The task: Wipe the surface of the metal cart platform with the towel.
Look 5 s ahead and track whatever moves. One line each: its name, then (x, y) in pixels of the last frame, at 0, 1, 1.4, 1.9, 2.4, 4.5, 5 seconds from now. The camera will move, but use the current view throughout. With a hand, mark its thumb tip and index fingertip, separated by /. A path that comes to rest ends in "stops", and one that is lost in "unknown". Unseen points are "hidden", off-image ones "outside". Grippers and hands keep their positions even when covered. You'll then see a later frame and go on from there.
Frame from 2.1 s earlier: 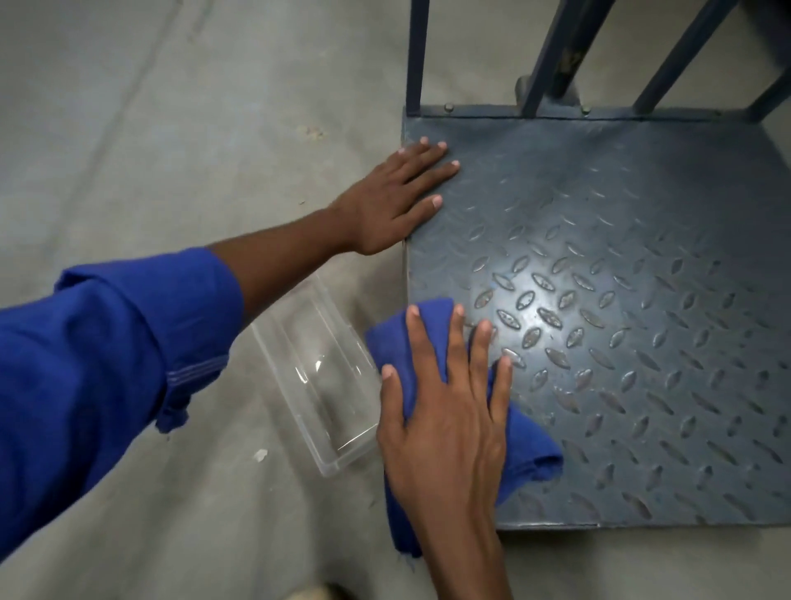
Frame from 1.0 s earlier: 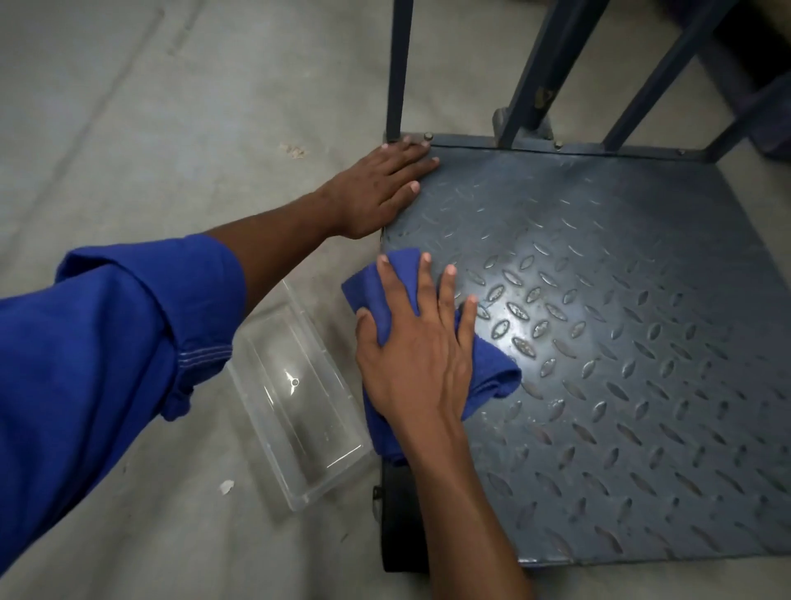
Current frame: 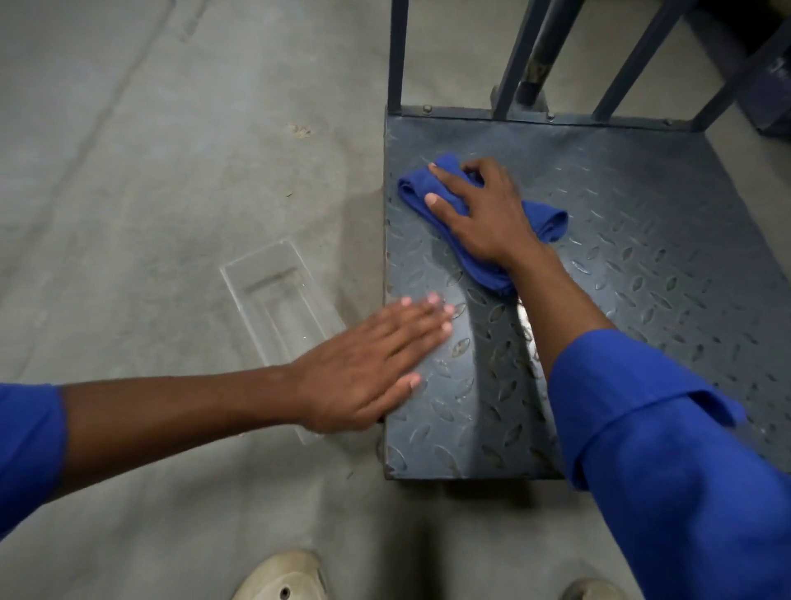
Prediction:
blue towel: (476, 220) (419, 311) (424, 222) (420, 238) (413, 229) (522, 265) (504, 393)
left hand: (421, 367)/(445, 310) (433, 455)/(477, 407) (429, 457)/(480, 405) (419, 404)/(465, 369) (414, 365)/(457, 316) (413, 310)/(437, 249) (429, 292)/(442, 254)
right hand: (433, 193)/(437, 165) (375, 315)/(357, 287) (373, 206)/(365, 184) (374, 220)/(363, 198) (368, 215)/(361, 194) (496, 236)/(500, 214) (478, 350)/(501, 329)

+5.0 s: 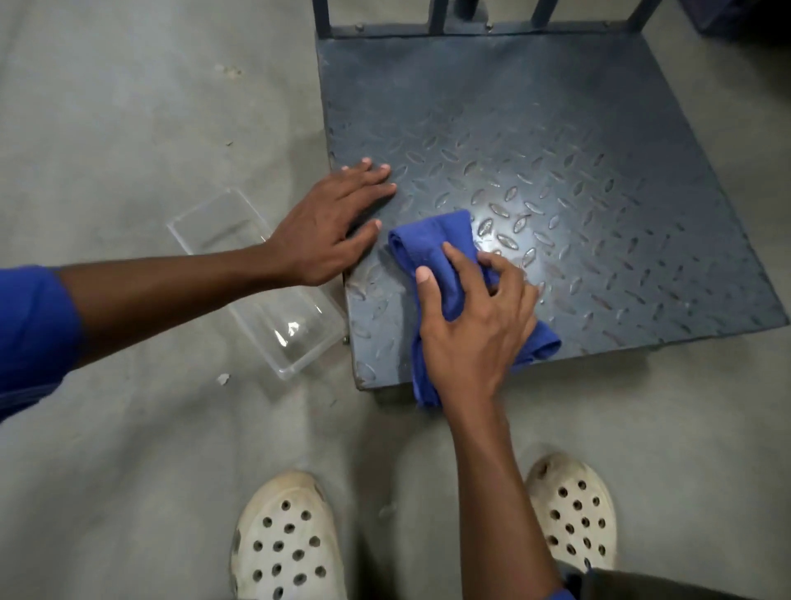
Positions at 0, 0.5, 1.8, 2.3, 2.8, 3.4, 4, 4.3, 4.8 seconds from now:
blue towel: (457, 301) (370, 339) (345, 350) (338, 350) (436, 384) (564, 307) (693, 298) (761, 289) (759, 294)
left hand: (380, 218)/(389, 180) (405, 223)/(430, 187) (395, 229)/(422, 192) (412, 245)/(436, 197) (417, 247)/(444, 199) (505, 245)/(521, 201) (598, 223)/(613, 189) (637, 236)/(647, 196) (670, 272)/(686, 229)
right hand: (429, 264)/(450, 242) (332, 361)/(355, 310) (334, 349)/(337, 326) (321, 370)/(328, 341) (454, 371)/(445, 365) (595, 302)/(604, 291) (682, 294)/(730, 283) (761, 279)/outside (788, 280)/(776, 293)

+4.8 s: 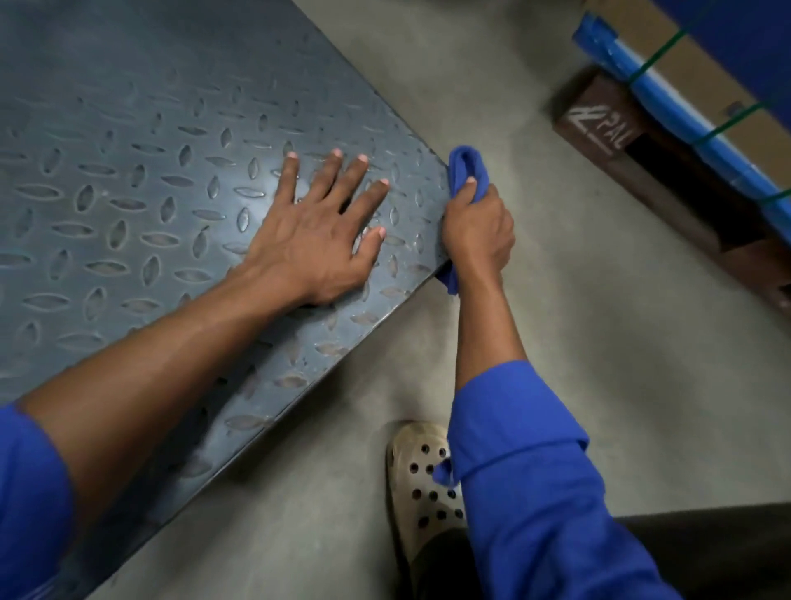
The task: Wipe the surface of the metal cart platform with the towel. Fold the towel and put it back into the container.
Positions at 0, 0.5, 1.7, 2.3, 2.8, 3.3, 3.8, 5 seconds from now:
blue towel: (466, 198) (471, 193) (214, 255) (110, 242) outside outside outside outside
left hand: (382, 220)/(380, 168) (386, 219)/(385, 165) (157, 211)/(159, 168) outside/(19, 101) outside outside outside outside
right hand: (475, 180)/(477, 191) (481, 175)/(482, 193) (218, 218)/(255, 186) (93, 277)/(180, 265) outside/(12, 266) outside outside outside

